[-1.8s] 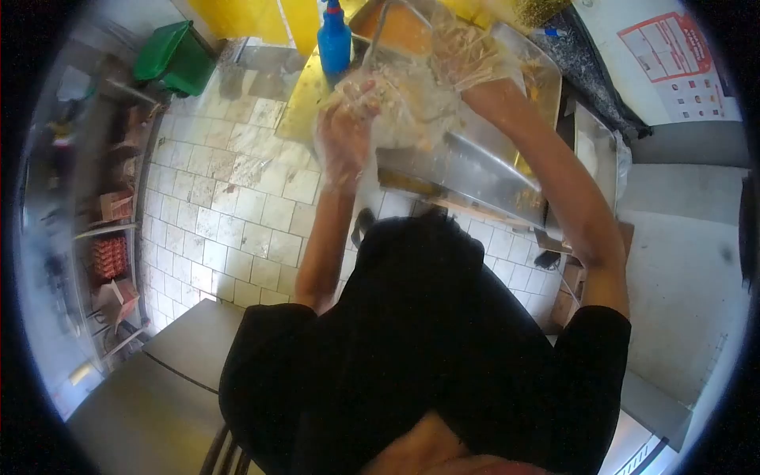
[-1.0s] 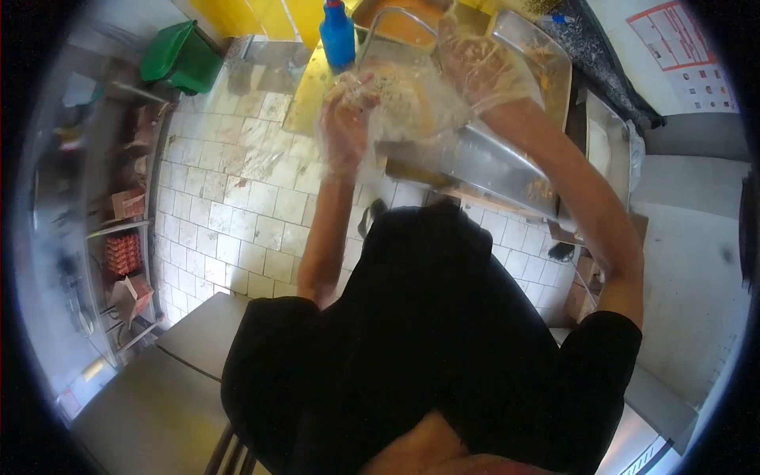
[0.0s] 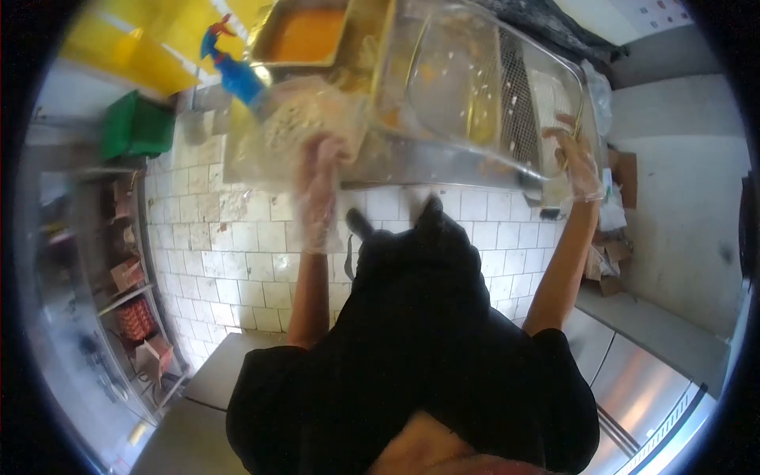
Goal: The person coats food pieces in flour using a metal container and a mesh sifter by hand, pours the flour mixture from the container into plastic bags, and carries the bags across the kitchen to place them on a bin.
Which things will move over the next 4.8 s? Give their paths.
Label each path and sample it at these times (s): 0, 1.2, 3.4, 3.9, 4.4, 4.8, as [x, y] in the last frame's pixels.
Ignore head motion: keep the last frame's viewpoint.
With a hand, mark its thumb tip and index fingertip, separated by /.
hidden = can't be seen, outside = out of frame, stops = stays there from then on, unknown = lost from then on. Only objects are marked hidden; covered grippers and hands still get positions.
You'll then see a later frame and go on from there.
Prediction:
rectangular metal mesh sifter: [496, 93] [549, 140] [516, 145] [514, 157] [533, 138] [564, 102]
clear plastic bag of food bits: [306, 125] [475, 135] [286, 101] stops
left hand: [332, 148]/[323, 136] [524, 178]/[522, 182] [215, 36]/[216, 26] [189, 113]/[191, 109] [488, 145]/[478, 131] [540, 102]/[536, 108]
right hand: [561, 136]/[560, 120] [598, 135]/[574, 117] [526, 196]/[520, 188] [521, 208]/[514, 202] [575, 192]/[563, 183] [582, 148]/[578, 143]

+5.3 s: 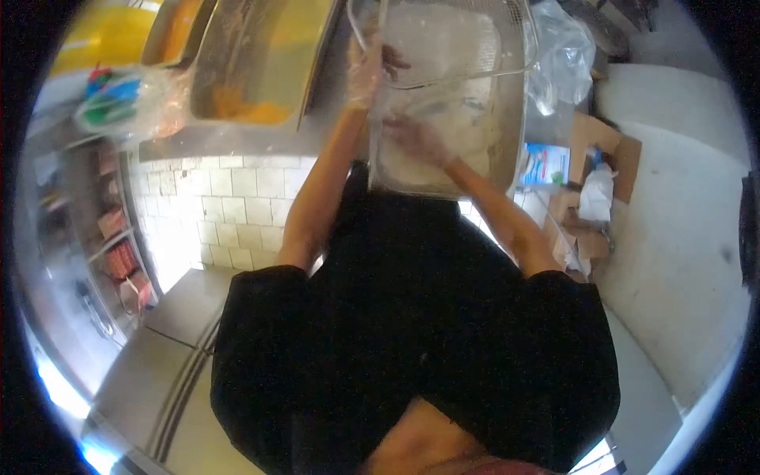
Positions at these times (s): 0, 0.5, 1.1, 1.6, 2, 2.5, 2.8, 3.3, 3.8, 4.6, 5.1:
rectangular metal mesh sifter: [445, 36] [442, 31] [457, 34] [456, 29] [455, 36] [451, 30] stops
left hand: [379, 37]/[378, 39] [384, 30]/[374, 22] [406, 23]/[400, 12] [397, 10]/[396, 8] [393, 7]/[392, 6] [388, 6]/[384, 5] [394, 8]/[389, 4] stops
right hand: [398, 135]/[390, 119] [401, 169]/[407, 139] [474, 47]/[489, 31] [419, 108]/[416, 97] [396, 148]/[389, 132] [389, 179]/[396, 150] [414, 176]/[407, 157] [479, 73]/[467, 65] [467, 118]/[469, 110] [398, 182]/[402, 155] [465, 125]/[447, 117]

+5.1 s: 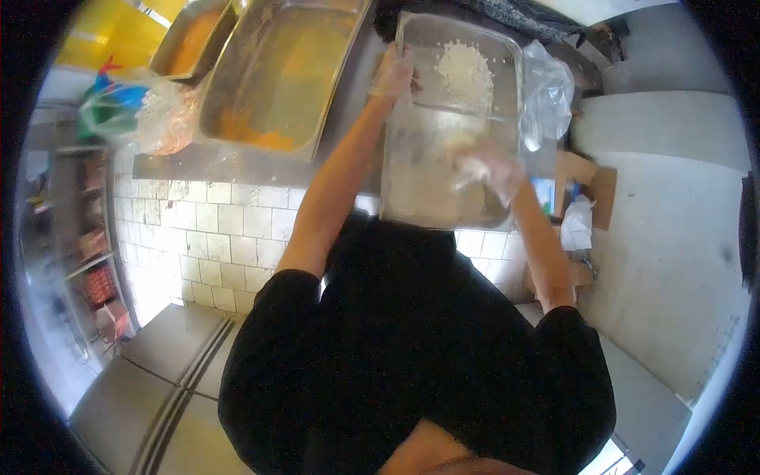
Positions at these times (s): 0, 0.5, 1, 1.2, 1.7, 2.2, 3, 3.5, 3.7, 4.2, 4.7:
right hand: [479, 156]/[460, 150] [471, 123]/[468, 112] [406, 201]/[393, 185] [400, 212]/[397, 192] [411, 197]/[411, 179] [485, 92]/[480, 75] [406, 212]/[400, 199] [490, 162]/[458, 148] [499, 105]/[495, 82] [411, 177]/[414, 158] [432, 207]/[445, 183]

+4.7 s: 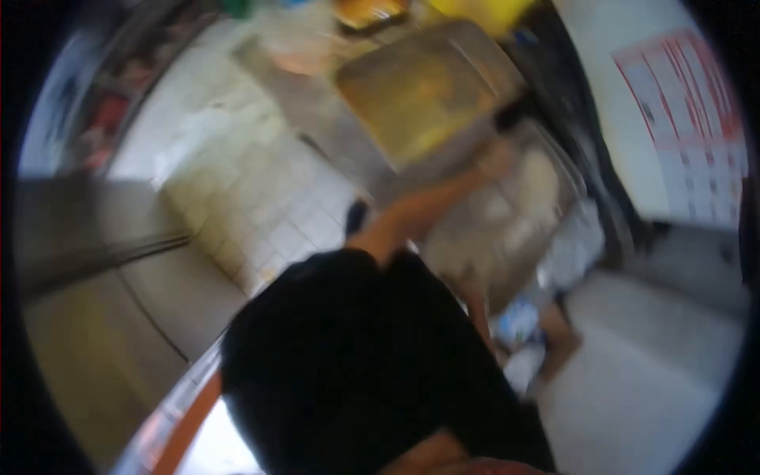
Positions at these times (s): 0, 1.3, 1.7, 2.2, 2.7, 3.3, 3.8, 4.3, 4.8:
rectangular metal mesh sifter: [538, 178] [540, 197] [539, 194] [539, 188] [533, 199] [531, 204] [534, 194] [537, 189] [537, 183]
left hand: [509, 159]/[509, 147] [524, 153]/[517, 165] [522, 154]/[513, 170] [520, 148]/[509, 166] [521, 154]/[510, 168] [519, 159]/[510, 169] [518, 154]/[513, 161] [518, 149]/[514, 153] [518, 145]/[514, 149]
right hand: [447, 274]/[467, 263] [478, 262]/[487, 249] [428, 258]/[451, 245] [502, 255]/[503, 240] [542, 252]/[538, 243] [448, 265]/[449, 257] [423, 240]/[429, 240] [472, 265]/[476, 250] [568, 217]/[561, 213]

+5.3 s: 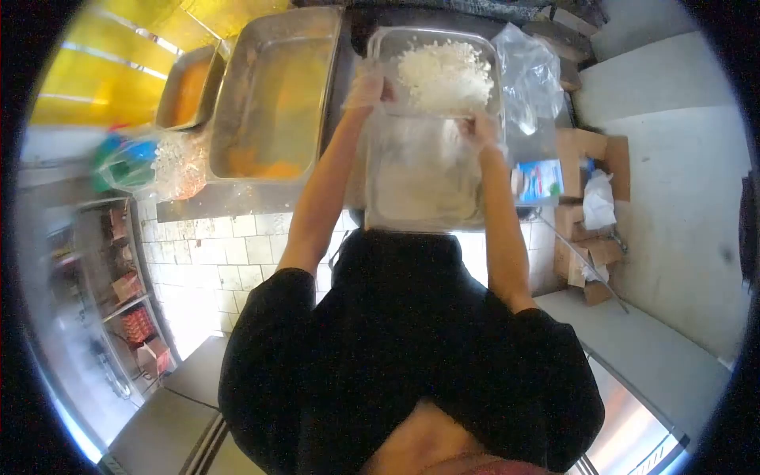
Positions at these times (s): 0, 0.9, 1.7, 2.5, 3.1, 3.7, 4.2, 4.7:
left hand: [381, 61]/[386, 77] [382, 72]/[380, 84] [368, 66]/[374, 79] [373, 70]/[374, 86] [382, 71]/[388, 87] [380, 68]/[379, 82] [371, 69]/[375, 84] [356, 66]/[364, 76]
right hand: [468, 104]/[459, 111] [467, 99]/[459, 101] [469, 94]/[454, 99] [461, 99]/[451, 105] [473, 101]/[463, 105] [479, 92]/[467, 102] [447, 154]/[452, 139] [400, 153]/[393, 136]

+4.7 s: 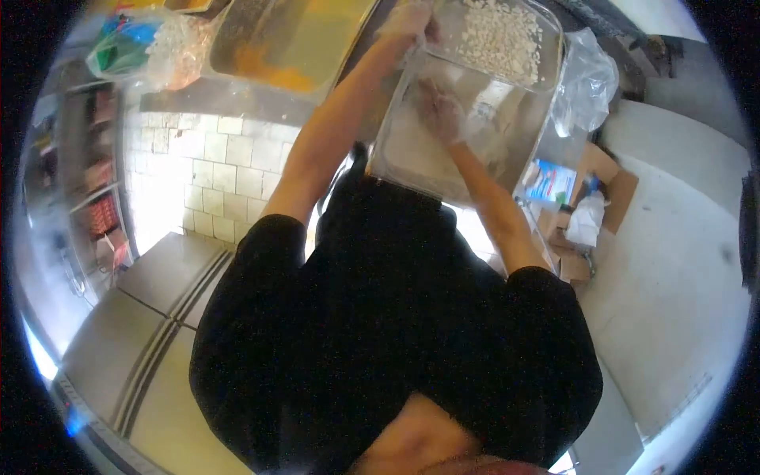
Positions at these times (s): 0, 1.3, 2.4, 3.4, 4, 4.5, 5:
left hand: outside/[428, 9] [436, 4]/[428, 18] [429, 9]/[430, 27] [434, 2]/[432, 24] [441, 2]/[439, 21] [439, 4]/[439, 12] [435, 2]/[435, 7]
right hand: [429, 101]/[429, 81] [483, 112]/[471, 114] [425, 122]/[425, 109] [414, 136]/[401, 139] [536, 65]/[516, 55] [510, 107]/[494, 101] [427, 147]/[419, 132]

